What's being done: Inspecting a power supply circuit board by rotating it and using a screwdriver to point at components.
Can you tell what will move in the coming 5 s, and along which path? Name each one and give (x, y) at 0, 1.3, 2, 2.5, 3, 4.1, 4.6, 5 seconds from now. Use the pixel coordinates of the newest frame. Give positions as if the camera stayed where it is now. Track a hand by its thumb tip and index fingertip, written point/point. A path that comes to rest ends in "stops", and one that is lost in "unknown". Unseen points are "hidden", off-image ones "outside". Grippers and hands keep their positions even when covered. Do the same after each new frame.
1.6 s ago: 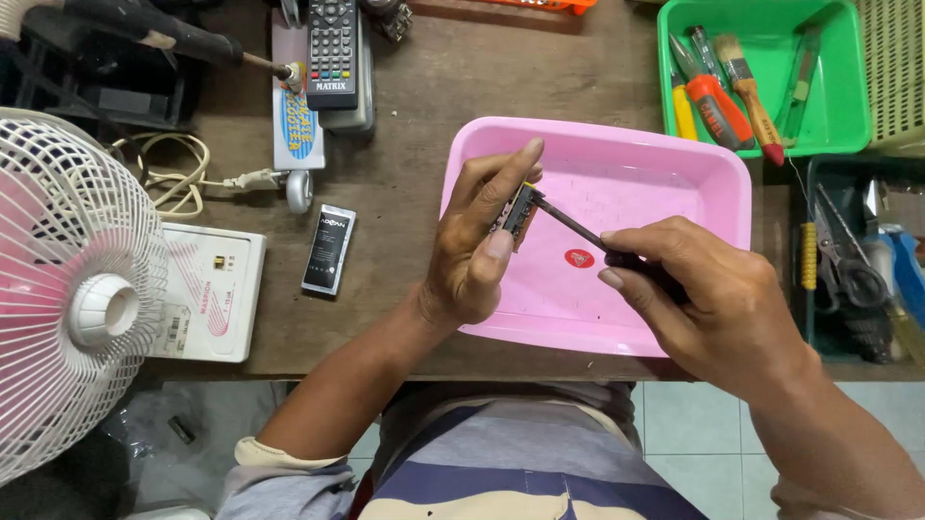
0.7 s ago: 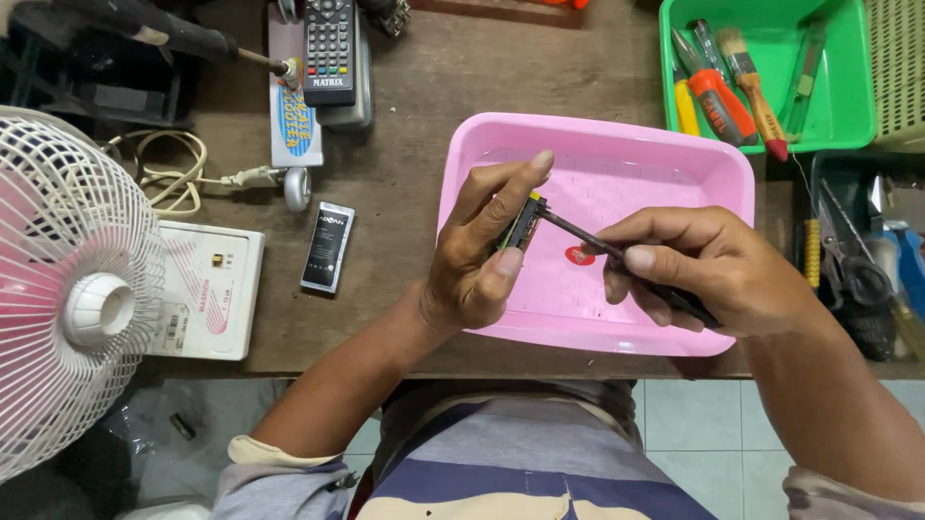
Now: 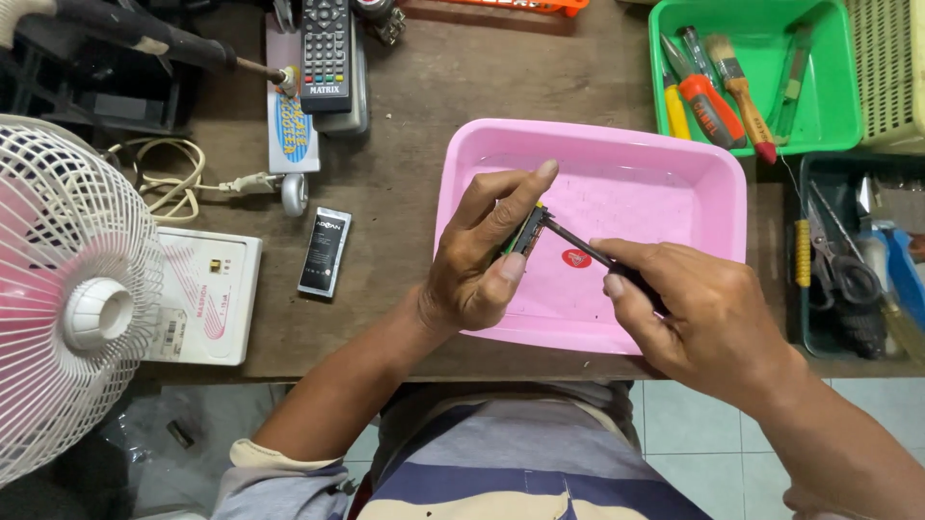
power supply circuit board: (526, 235) (495, 205) (524, 242) (687, 231) (578, 200) (619, 187) (598, 192) (558, 164)
black screwdriver: (614, 266) (624, 202) (638, 245) stops
left hand: (510, 253)/(542, 173) (456, 150)/(521, 132) (483, 158)/(544, 147) (423, 134)/(513, 127) (410, 135)/(528, 122) (544, 185)/(559, 148) (557, 180)/(572, 141) (583, 177)/(564, 116)
right hand: (610, 281)/(596, 246) (632, 225)/(631, 200) (559, 258)/(561, 189) (682, 265)/(771, 227) (594, 232)/(638, 194) (647, 207)/(674, 172) (661, 174)/(633, 176) (595, 167)/(584, 156)

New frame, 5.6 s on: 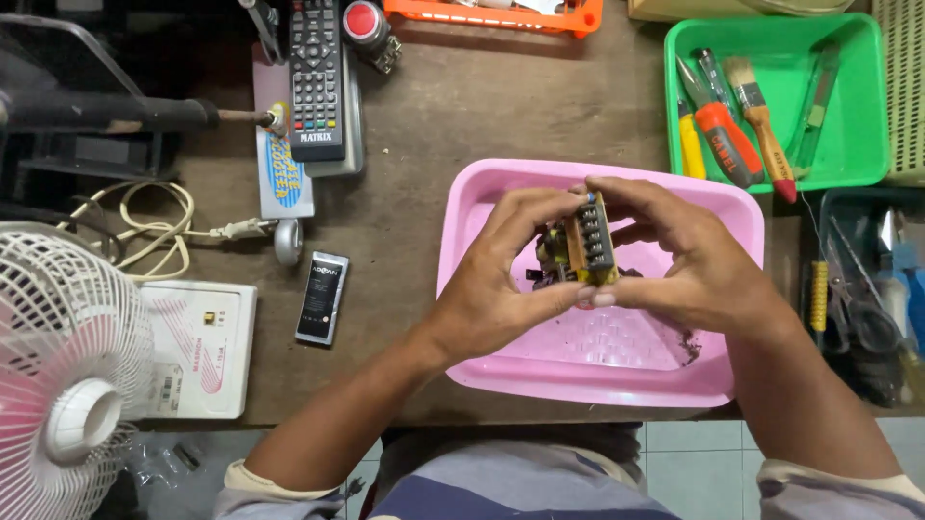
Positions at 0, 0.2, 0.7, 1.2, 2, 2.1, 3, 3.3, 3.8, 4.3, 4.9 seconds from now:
power supply circuit board: (581, 243) (592, 247) (589, 258) (598, 253) (605, 263) (604, 262) (608, 269) (611, 269) (611, 269) (591, 264) (587, 267)
left hand: (588, 290)/(581, 201) (592, 295)/(594, 211) (601, 292)/(586, 226) (595, 290)/(582, 221) (604, 296)/(584, 238) (605, 296)/(584, 241) (607, 298)/(599, 276) (593, 291)/(605, 291) (602, 294)/(600, 288) (573, 266)/(571, 248) (560, 256)/(557, 258)
right hand: (594, 303)/(592, 179) (600, 307)/(602, 193) (592, 304)/(599, 210) (612, 324)/(616, 205) (617, 325)/(617, 212) (615, 320)/(618, 211) (607, 320)/(611, 215) (608, 322)/(615, 218) (612, 325)/(616, 220) (594, 314)/(611, 221) (584, 312)/(596, 228)

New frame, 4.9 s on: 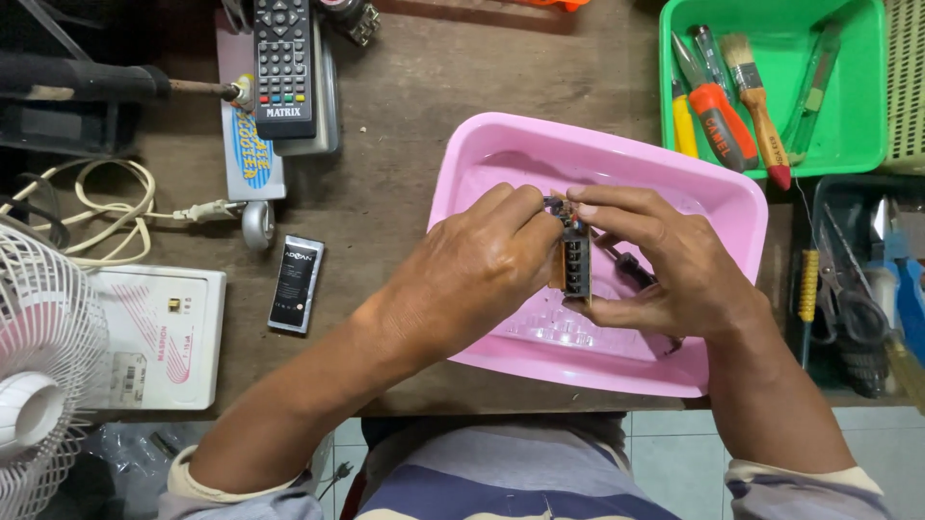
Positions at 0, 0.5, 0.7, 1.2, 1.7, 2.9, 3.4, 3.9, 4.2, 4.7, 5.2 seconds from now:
power supply circuit board: (571, 253) (572, 248) (575, 246) (572, 247) (573, 245) (576, 212) (562, 207) (559, 206) (559, 211) stops
left hand: (543, 242)/(540, 243) (549, 242)/(546, 245) (556, 241)/(556, 244) (552, 233)/(550, 237) (557, 233)/(553, 230) (548, 235)/(539, 181) (548, 233)/(531, 179) (537, 229)/(525, 177) (537, 230)/(527, 180) (530, 211)/(526, 173) (526, 198)/(528, 172)
right hand: (568, 300)/(581, 211) (572, 296)/(585, 211) (570, 295)/(590, 208) (566, 290)/(584, 205) (568, 293)/(584, 201) (629, 273)/(650, 141) (610, 229)/(630, 145) (633, 210)/(633, 150) (639, 212)/(635, 147) (656, 206)/(620, 165) (630, 262)/(612, 163)

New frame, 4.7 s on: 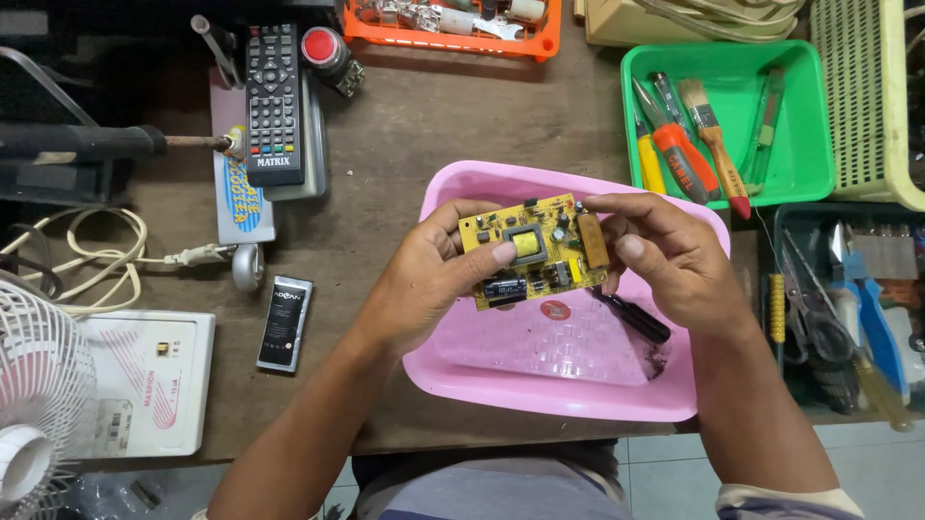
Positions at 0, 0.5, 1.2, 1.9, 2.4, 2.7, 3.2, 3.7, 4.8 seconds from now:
power supply circuit board: (533, 251) (533, 252) (532, 249) (527, 250) (526, 248) (509, 239) (480, 223) (493, 237) (484, 234)
small red-capped tester screwdriver: (666, 97) (666, 97) (666, 97) (666, 97) (666, 97) (666, 97) (666, 97) (671, 92) (678, 211)
left hand: (508, 249)/(504, 212) (503, 237)/(506, 211) (490, 224)/(510, 223) (486, 222)/(507, 214) (486, 227)/(502, 212) (474, 263)/(472, 200) (450, 243)/(465, 182) (469, 258)/(482, 193) (455, 234)/(463, 194)
right hand: (625, 240)/(590, 203) (604, 294)/(582, 201) (597, 281)/(587, 204) (592, 278)/(583, 206) (580, 290)/(579, 209) (568, 267)/(553, 186) (546, 252)/(525, 167) (684, 96)/(693, 95) (662, 234)/(653, 203)

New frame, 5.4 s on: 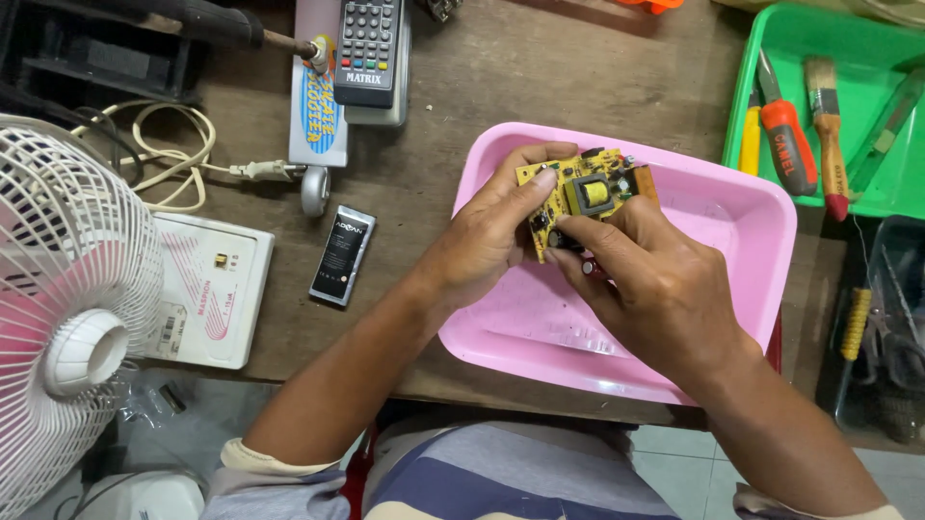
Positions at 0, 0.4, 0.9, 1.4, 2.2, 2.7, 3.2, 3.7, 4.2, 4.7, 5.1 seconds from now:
power supply circuit board: (582, 199) (588, 197) (584, 198) (595, 211) (601, 245) (585, 230) (596, 236) (607, 236) (607, 232) stops
black screwdriver: (686, 287) (686, 287) (686, 287) (686, 287) (686, 287) (686, 287) (686, 260) (691, 256) stops
small red-capped tester screwdriver: (591, 267) (617, 268) (663, 254) (700, 256) (718, 208) (699, 255) (693, 256) (719, 245) (693, 230) stops
left hand: (549, 173)/(576, 154) (545, 173)/(573, 153) (544, 172)/(570, 156) (549, 174)/(584, 167) (562, 218)/(581, 200) (548, 209)/(568, 197) (556, 213)/(579, 197) (571, 213)/(585, 192) (576, 213)/(585, 183) (575, 278)/(588, 223) (641, 352)/(664, 255)
right hand: (562, 250)/(566, 220) (576, 249)/(581, 223) (592, 260)/(608, 219) (650, 246)/(658, 204) (663, 213)/(661, 222) (652, 279)/(677, 257) (670, 270)/(679, 250) (693, 248)/(697, 225) (630, 273)/(657, 191) (633, 276)/(661, 188) (632, 275)/(653, 186)

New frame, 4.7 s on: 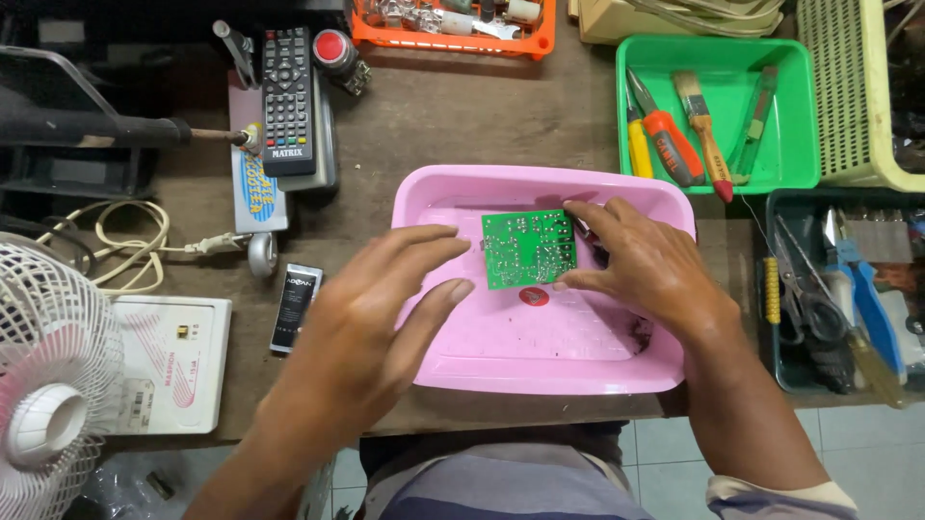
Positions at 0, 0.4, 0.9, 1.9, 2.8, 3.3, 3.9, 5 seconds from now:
power supply circuit board: (529, 248) (526, 247) (526, 249) (524, 250) (452, 224) (529, 249) (531, 247) (535, 240)
left hand: (462, 291)/(468, 244) (459, 332)/(468, 256) (399, 133)/(401, 108) (386, 127)/(384, 99) (341, 123)/(322, 43) unknown
right hand: (563, 286)/(571, 205) (559, 284)/(563, 204) (563, 285)/(563, 206) (567, 287)/(564, 208) (527, 257)/(529, 168) (566, 287)/(570, 204) (563, 295)/(570, 211) (568, 287)/(579, 198)

